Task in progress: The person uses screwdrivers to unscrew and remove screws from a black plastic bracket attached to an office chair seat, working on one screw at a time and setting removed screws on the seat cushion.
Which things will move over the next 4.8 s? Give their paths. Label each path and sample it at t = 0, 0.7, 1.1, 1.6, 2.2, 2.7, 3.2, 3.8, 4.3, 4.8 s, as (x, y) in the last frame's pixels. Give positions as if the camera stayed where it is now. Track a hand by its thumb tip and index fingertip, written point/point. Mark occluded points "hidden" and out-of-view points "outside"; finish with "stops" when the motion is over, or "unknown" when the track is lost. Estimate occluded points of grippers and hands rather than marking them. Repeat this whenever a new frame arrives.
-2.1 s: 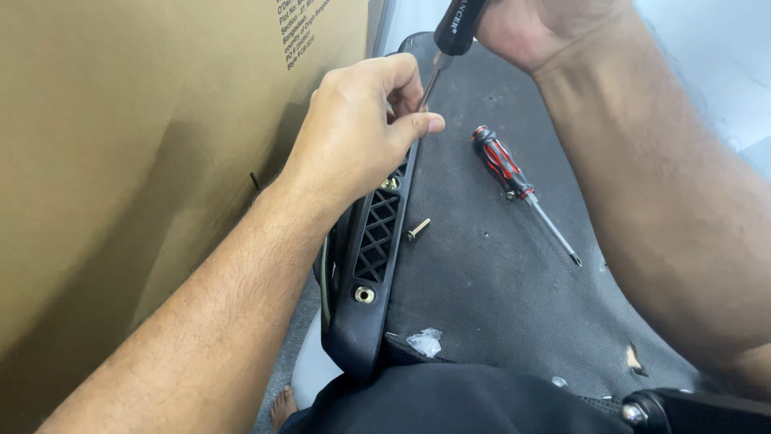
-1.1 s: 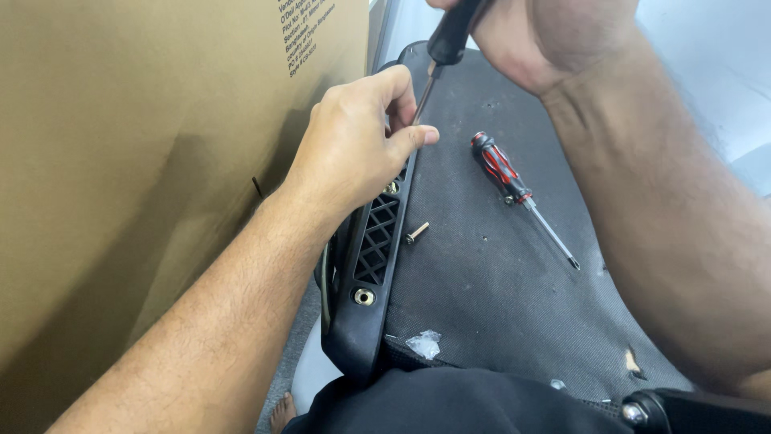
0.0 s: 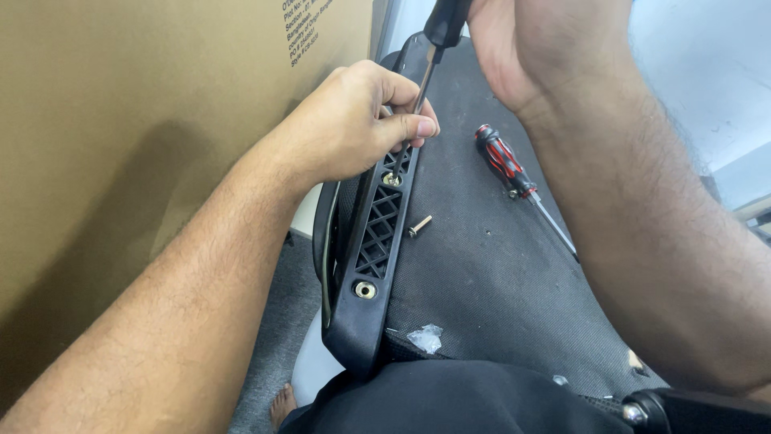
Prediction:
black-handled screwdriver: (432, 58) (416, 55) (427, 51) (554, 100) (535, 187) (523, 187) stops
red and black screwdriver: (529, 192) (529, 192) (529, 192) (529, 192) (529, 192) (516, 184) (603, 48) (422, 106) (409, 102) (393, 114)
left hand: (434, 125)/(427, 131) (431, 125)/(394, 138) (440, 128)/(410, 131) (395, 186)/(391, 173) (393, 183)/(375, 156) (395, 183)/(374, 155) (391, 181)/(367, 142) (391, 186)/(387, 169) stops
right hand: (490, 11)/(479, 1) outside outside (534, 111)/(536, 66) (522, 155)/(523, 142) (488, 188)/(501, 159) outside/(639, 9) (442, 68)/(468, 4) outside/(436, 16) outside/(435, 59)

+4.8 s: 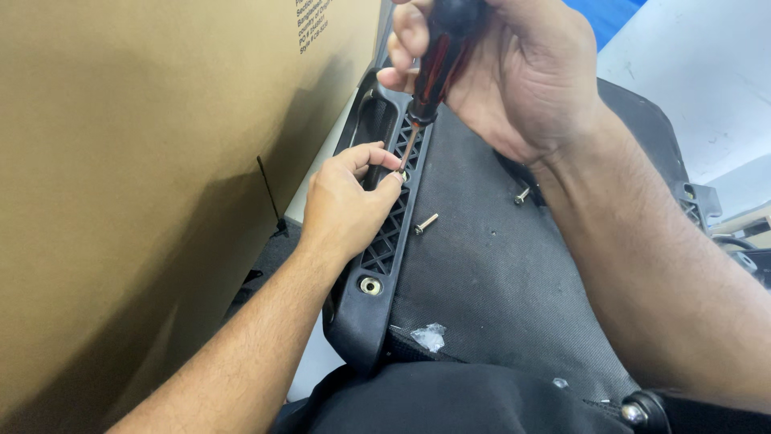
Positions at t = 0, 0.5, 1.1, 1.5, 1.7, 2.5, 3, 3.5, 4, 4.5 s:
red and black screwdriver: (423, 106) (443, 111) (446, 102) (438, 99) (444, 96) (432, 107) (437, 88) (434, 95) (429, 97) (424, 97)
left hand: (396, 179)/(394, 168) (399, 178)/(397, 165) (402, 178)/(389, 164) (409, 190)/(392, 199) (415, 187)/(406, 191) (394, 172)/(395, 192) (393, 170)/(388, 186) (390, 172)/(382, 189) (426, 130)/(425, 126) (432, 139)/(401, 135)
right hand: outside/(459, 53) outside/(502, 53) outside/(483, 32) outside/(479, 26) outside/(502, 48) outside/(485, 58) outside/(487, 25) outside/(495, 47) outside/(448, 2) outside/(446, 49)

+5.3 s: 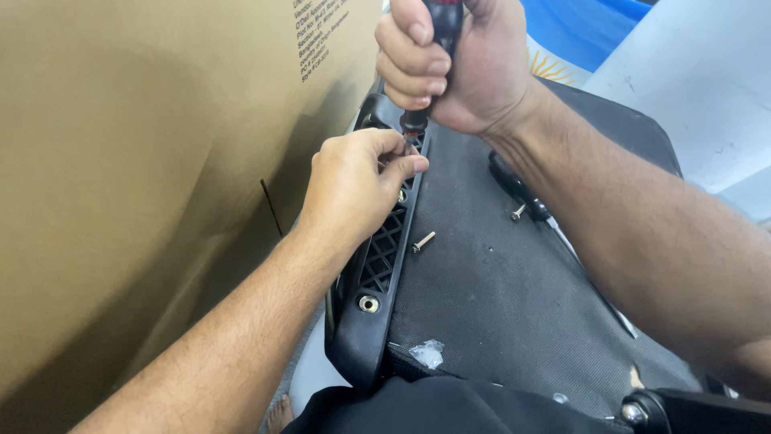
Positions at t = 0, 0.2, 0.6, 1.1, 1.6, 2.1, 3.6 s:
black-handled screwdriver: (549, 221) (549, 221) (549, 221) (549, 221) (549, 221) (549, 221) (445, 79)
red and black screwdriver: (414, 118) (408, 115) (416, 126) (399, 129) (411, 129) (488, 94) (451, 152)
left hand: (424, 166)/(405, 163) (423, 159)/(402, 157) (426, 169)/(399, 166) (416, 179)/(397, 181) (424, 179)/(400, 179) (470, 149)/(449, 157) (411, 163)/(421, 173)
right hand: outside/(426, 41) outside/(417, 38) outside/(429, 49) outside/(400, 71) outside/(422, 51) (538, 32)/(525, 32) (479, 9)/(453, 25)

